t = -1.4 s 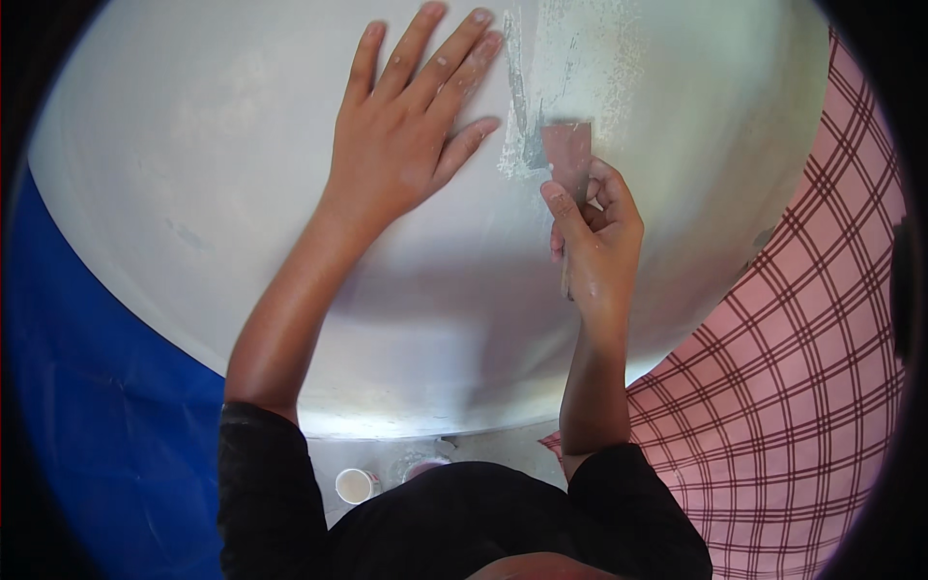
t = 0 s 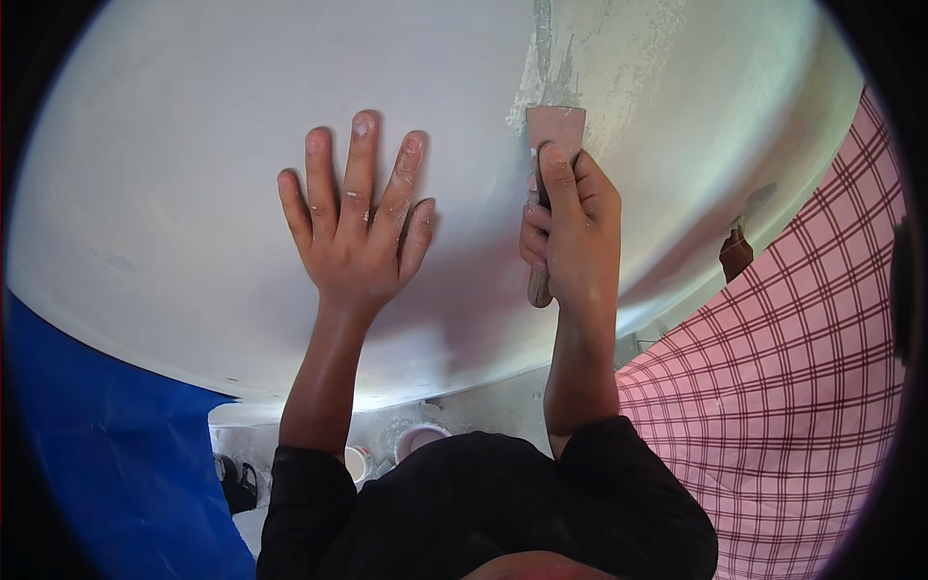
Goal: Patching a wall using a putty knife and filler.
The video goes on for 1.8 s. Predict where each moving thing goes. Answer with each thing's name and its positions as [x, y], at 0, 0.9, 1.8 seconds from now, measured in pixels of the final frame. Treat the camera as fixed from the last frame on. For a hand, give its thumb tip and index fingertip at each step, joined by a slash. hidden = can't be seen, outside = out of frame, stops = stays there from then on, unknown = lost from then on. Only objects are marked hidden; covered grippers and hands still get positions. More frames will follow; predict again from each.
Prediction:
metal putty knife: [552, 162] [580, 184] [601, 183]
left hand: [426, 201]/[411, 140] [450, 244]/[427, 181] [468, 259]/[445, 196]
right hand: [555, 142]/[542, 188] [579, 160]/[576, 211] [602, 162]/[587, 206]

